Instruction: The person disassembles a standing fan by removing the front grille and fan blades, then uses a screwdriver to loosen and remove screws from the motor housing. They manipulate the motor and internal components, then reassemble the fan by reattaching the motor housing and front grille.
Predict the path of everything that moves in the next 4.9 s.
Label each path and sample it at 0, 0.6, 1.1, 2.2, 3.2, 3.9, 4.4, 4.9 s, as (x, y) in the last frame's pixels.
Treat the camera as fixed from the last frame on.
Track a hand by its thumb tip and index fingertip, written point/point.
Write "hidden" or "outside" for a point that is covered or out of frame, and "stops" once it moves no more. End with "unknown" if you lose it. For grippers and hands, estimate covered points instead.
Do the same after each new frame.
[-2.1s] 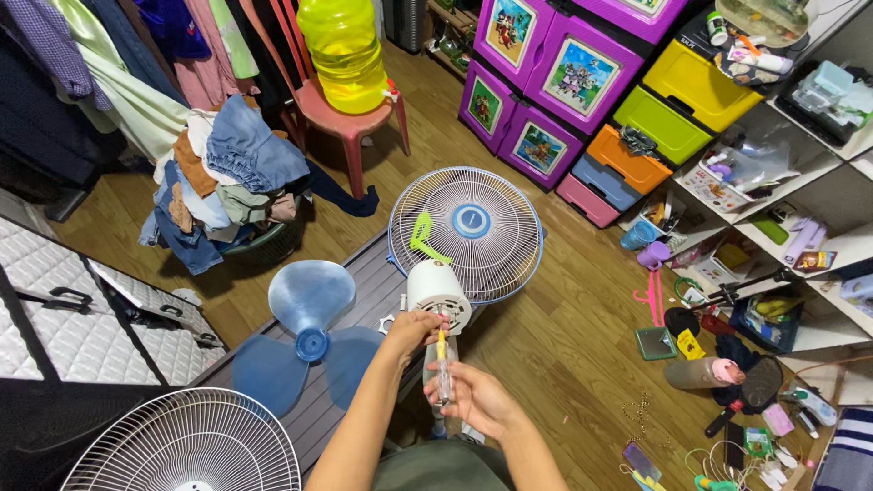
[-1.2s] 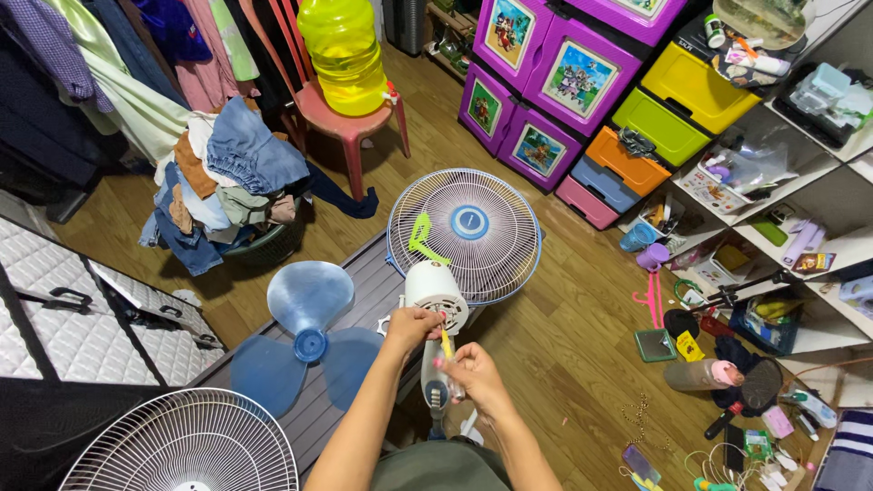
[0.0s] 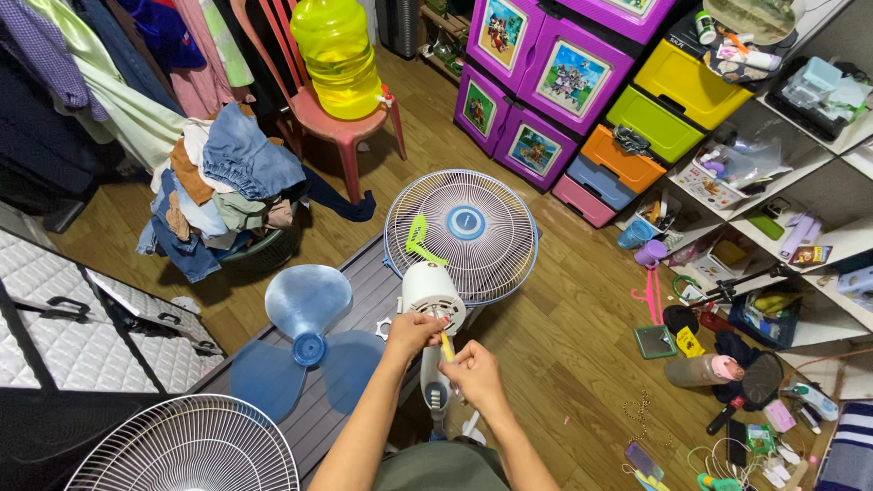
screwdriver with clear and yellow handle: (447, 349) (455, 355) (455, 358) (457, 300) (447, 287) (457, 293) stops
left hand: (441, 323)/(441, 327) (437, 316)/(441, 324) (428, 312)/(432, 319) (414, 335)/(418, 331) (385, 339)/(395, 342) (364, 319)/(362, 323) (371, 323)/(367, 321) (362, 311)/(365, 311)
right hand: (441, 364)/(456, 365) (446, 364)/(454, 369) (454, 373)/(467, 368) (444, 313)/(451, 300) (441, 301)/(447, 284) (449, 314)/(450, 302) stops

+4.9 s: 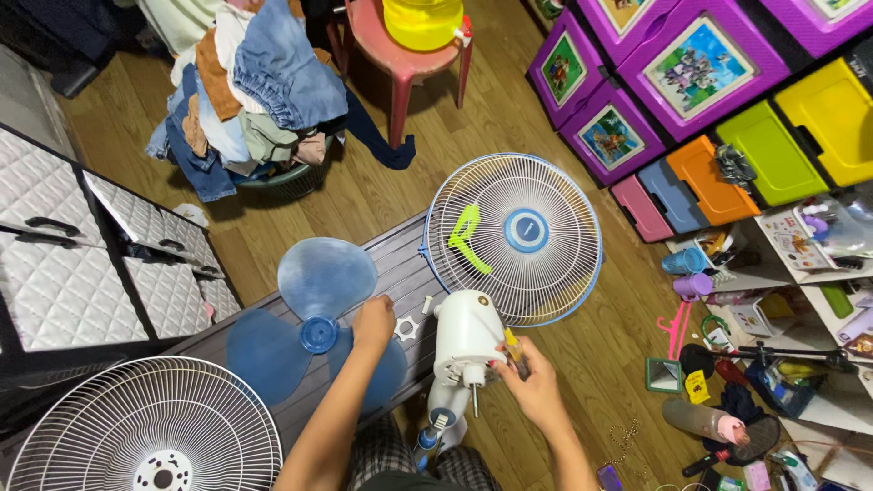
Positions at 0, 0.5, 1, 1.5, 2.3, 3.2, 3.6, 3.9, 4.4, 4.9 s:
screwdriver with clear and yellow handle: (513, 345) (510, 330) (504, 462) (464, 421) (461, 422) (461, 406) stops
white fan motor housing on stand: (468, 336) (471, 332) (484, 342) stops
left hand: (387, 305)/(390, 305) (474, 364)/(482, 349) (479, 357)/(485, 338) (477, 351)/(482, 334) (477, 349)/(483, 332) (483, 351)/(486, 332) stops
right hand: (494, 364)/(500, 351) (492, 351)/(502, 341) (514, 465)/(494, 471) (465, 431)/(453, 428) (470, 426)/(451, 427) (468, 408)/(451, 417) (465, 408)/(454, 412) (455, 403)/(462, 407) (451, 399)/(455, 406) (464, 396)/(447, 403)

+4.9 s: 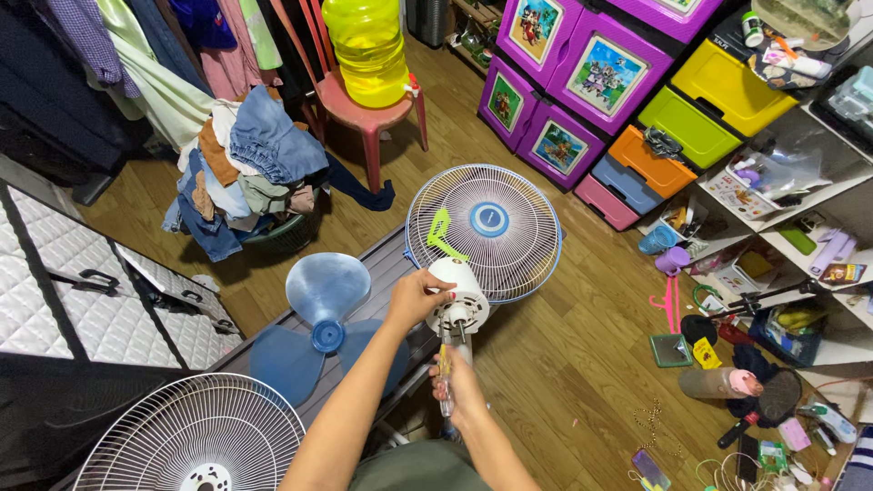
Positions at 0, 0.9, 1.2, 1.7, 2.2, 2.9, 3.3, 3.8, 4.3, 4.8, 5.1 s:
left hand: (452, 298)/(452, 284) (452, 298)/(452, 284) (453, 299)/(452, 286) (452, 299)/(452, 286) (452, 300)/(452, 286) (451, 298)/(451, 286) (451, 300)/(452, 286) (419, 306)/(410, 311) (440, 335)/(435, 340) stops
right hand: (449, 348)/(437, 359) (454, 360)/(444, 360) (449, 359)/(438, 356) (447, 358)/(436, 356) (451, 359)/(435, 359) (445, 355)/(445, 359) (445, 355)/(439, 362) (450, 361)/(434, 357) (439, 359)/(436, 358) (429, 382)/(429, 384) (444, 382)/(424, 385)

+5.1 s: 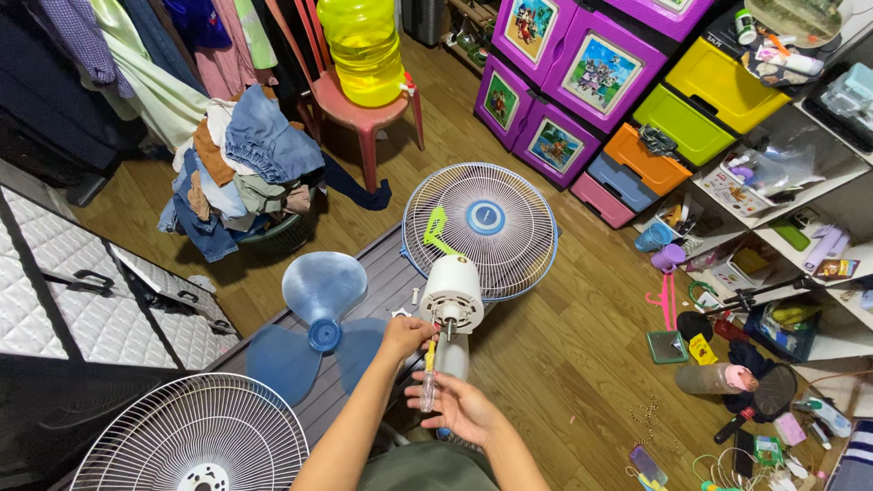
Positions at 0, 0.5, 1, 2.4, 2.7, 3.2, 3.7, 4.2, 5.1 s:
screwdriver with clear and yellow handle: (430, 361) (430, 359) (429, 359) (445, 354) (452, 367) (470, 272) (471, 273) (472, 276) (471, 283)
left hand: (436, 328)/(437, 332) (437, 324)/(436, 329) (432, 323)/(439, 324) (430, 310)/(436, 319) (429, 313)/(438, 320) (440, 325)/(441, 318) (438, 316)/(426, 313) (438, 316)/(430, 315) (392, 314)/(387, 313)
right hand: (443, 379)/(423, 383) (427, 375)/(419, 374) (437, 373)/(422, 366) (450, 363)/(440, 366) (458, 374)/(453, 380) (451, 299)/(470, 270) (454, 298)/(470, 278) (453, 299)/(470, 278) (454, 308)/(471, 278)

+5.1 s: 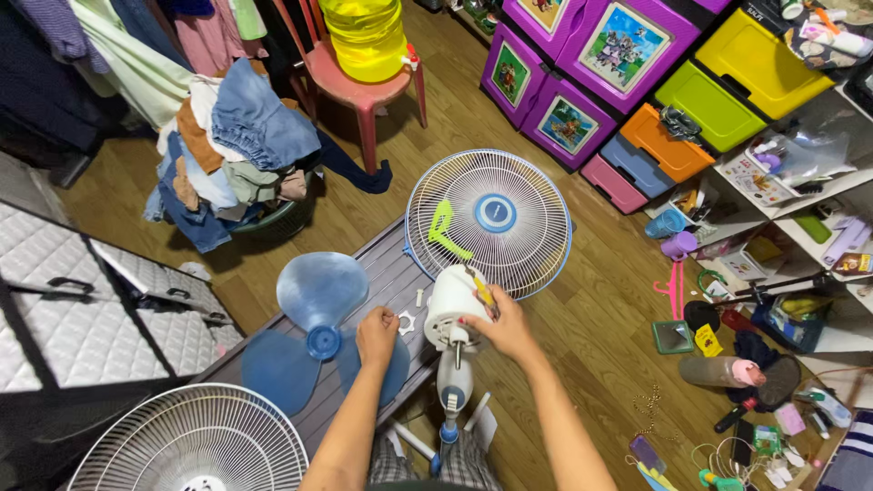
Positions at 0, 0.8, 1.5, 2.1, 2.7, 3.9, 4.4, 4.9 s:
screwdriver with clear and yellow handle: (483, 293) (483, 294) (481, 291) (517, 343) (489, 368) (483, 351) (482, 351) (486, 361)
white fan motor housing on stand: (456, 306) (457, 312) (454, 300) (468, 295) (466, 289) (472, 291) (470, 289) (472, 284)
left hand: (396, 318)/(390, 317) (391, 305)/(387, 302) (461, 344)/(455, 308) (474, 308)/(473, 285) (475, 300)/(473, 277) (480, 302)/(476, 276) (479, 300)/(476, 277) (467, 338)/(464, 349)
right hand: (464, 320)/(483, 287) (463, 322)/(476, 293) (466, 319)/(478, 289) (531, 352)/(513, 355) (495, 371)/(480, 375) (490, 353)/(477, 357) (484, 360)/(484, 371) (484, 375)/(492, 371)

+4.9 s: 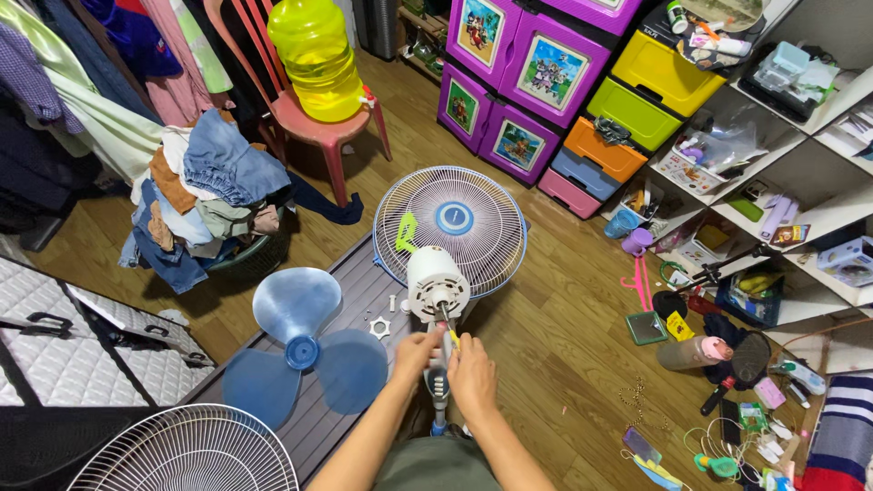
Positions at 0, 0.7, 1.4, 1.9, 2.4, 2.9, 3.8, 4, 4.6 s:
left hand: (438, 326)/(437, 338) (450, 323)/(452, 327) stops
right hand: (453, 351)/(461, 347) (464, 347)/(452, 362) (444, 352)/(449, 355) (444, 346)/(447, 351) (448, 343)/(448, 350) (449, 343)/(438, 353) (448, 346)/(456, 345) (455, 344)/(440, 358) (463, 342)/(447, 355)

